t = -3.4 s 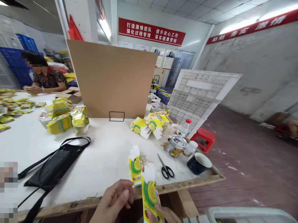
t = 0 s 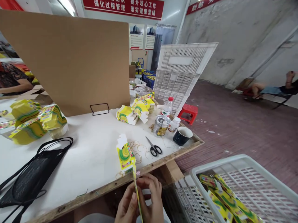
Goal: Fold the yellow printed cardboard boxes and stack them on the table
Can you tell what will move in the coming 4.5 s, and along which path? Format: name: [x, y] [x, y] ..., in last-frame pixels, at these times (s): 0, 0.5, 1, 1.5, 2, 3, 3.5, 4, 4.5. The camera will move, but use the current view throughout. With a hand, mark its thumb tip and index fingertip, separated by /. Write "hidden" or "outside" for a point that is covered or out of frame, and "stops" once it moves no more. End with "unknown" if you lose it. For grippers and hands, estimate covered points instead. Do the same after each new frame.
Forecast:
yellow printed cardboard box: [137, 193] [137, 197] [138, 194] [144, 191] [145, 204] [144, 201] hidden hidden hidden
yellow printed cardboard box: [125, 154] [125, 154] [125, 154] [125, 154] [125, 154] [125, 154] [126, 153] [139, 164] [135, 178]
left hand: [133, 194]/[137, 182] [132, 190]/[145, 190] [134, 182]/[140, 184] [137, 193]/[137, 171] [140, 193]/[138, 173] [138, 190]/[139, 173] [127, 169]/[127, 159] [131, 182]/[133, 170] [131, 174]/[137, 169]
right hand: [140, 187]/[138, 184] [146, 191]/[141, 178] [144, 187]/[142, 186] [150, 186]/[147, 176] [150, 178]/[144, 171] [145, 183]/[144, 174] [198, 175]/[201, 169] [143, 166]/[143, 165] [137, 180]/[138, 181]

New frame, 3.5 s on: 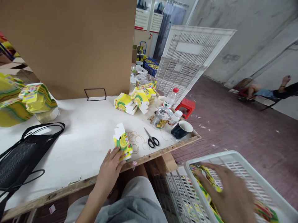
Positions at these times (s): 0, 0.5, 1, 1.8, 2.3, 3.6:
yellow printed cardboard box: [122, 143] [136, 155] [131, 169] [144, 184] [147, 184] hidden
left hand: [124, 159]/[124, 149] [128, 174]/[131, 162] [129, 166]/[135, 161] [138, 178]/[140, 168] [142, 178]/[144, 166] [127, 154]/[123, 143]
right hand: [198, 171]/[200, 164] [143, 159]/[142, 157] [135, 172]/[135, 172] [148, 171]/[144, 168] [156, 168]/[150, 159] [197, 168]/[194, 162]

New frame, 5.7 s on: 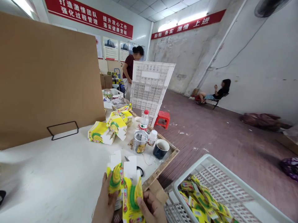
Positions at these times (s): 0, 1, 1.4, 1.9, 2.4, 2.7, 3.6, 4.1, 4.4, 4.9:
yellow printed cardboard box: [132, 197] outside outside outside outside outside hidden hidden hidden hidden
yellow printed cardboard box: [115, 177] [116, 180] [116, 180] [116, 180] [116, 180] [116, 180] [122, 188] outside outside outside
left hand: [112, 186]/[109, 174] outside outside/[135, 214] outside/[137, 213] outside/[138, 213] outside/[137, 215] [110, 220]/[119, 209] [121, 222]/[131, 209] outside/[134, 208] outside/[127, 199]
right hand: [140, 196]/[138, 202] outside outside/[144, 211] outside/[143, 214] outside/[142, 213] [147, 220]/[145, 217] [140, 203]/[137, 211] outside/[137, 220] outside/[135, 221] outside/[143, 202]

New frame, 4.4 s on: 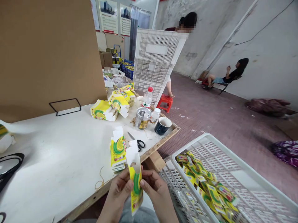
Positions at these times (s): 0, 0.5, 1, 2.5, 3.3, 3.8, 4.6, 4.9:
yellow printed cardboard box: [136, 181] [140, 181] [143, 195] [142, 195] [142, 196] hidden hidden hidden
yellow printed cardboard box: [118, 148] [118, 148] [118, 148] [118, 148] [118, 148] [118, 149] [125, 178] [128, 178]
left hand: [132, 180]/[137, 167] [135, 181]/[131, 161] [137, 191]/[136, 169] [138, 188]/[140, 169] [138, 186]/[139, 170] [119, 163]/[122, 156] [116, 170]/[122, 164] [123, 173]/[128, 165]
right hand: [139, 180]/[138, 176] [144, 179]/[145, 163] unknown

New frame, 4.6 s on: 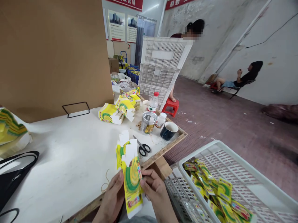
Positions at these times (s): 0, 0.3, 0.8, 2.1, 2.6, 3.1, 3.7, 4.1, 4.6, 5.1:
yellow printed cardboard box: [132, 181] [135, 181] [139, 180] [140, 190] [143, 192] [170, 185] hidden hidden hidden hidden
yellow printed cardboard box: [122, 151] [122, 151] [122, 151] [122, 151] [122, 151] [122, 151] [140, 159] [132, 180] [136, 175] [144, 192]
left hand: [122, 173]/[128, 167] [129, 177]/[134, 169] [133, 178]/[127, 162] [137, 185]/[138, 167] [137, 183]/[137, 166] [137, 175]/[137, 164] [130, 181]/[135, 172] [128, 178]/[134, 170] [132, 174]/[126, 163] [139, 191]/[135, 168]
right hand: [141, 178]/[140, 174] [140, 181]/[138, 176] [143, 179]/[143, 167] [142, 179]/[141, 167] [143, 177]/[141, 166] [173, 176]/[171, 174] [143, 165]/[141, 164] [139, 179]/[138, 177] [139, 179]/[141, 176] [148, 172]/[147, 176]

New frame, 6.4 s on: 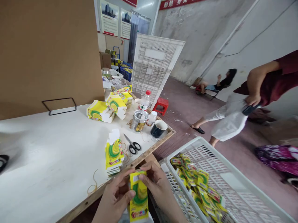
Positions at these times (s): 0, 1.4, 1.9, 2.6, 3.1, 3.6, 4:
yellow printed cardboard box: [113, 152] [122, 172] [123, 172] [138, 194] [133, 188] [132, 191] [139, 196]
right hand: [143, 172]/[143, 171] [133, 182]/[131, 168] [126, 185]/[127, 174] [140, 173]/[136, 173] [141, 170]/[135, 166] [134, 180]/[132, 166] [141, 174]/[138, 173]

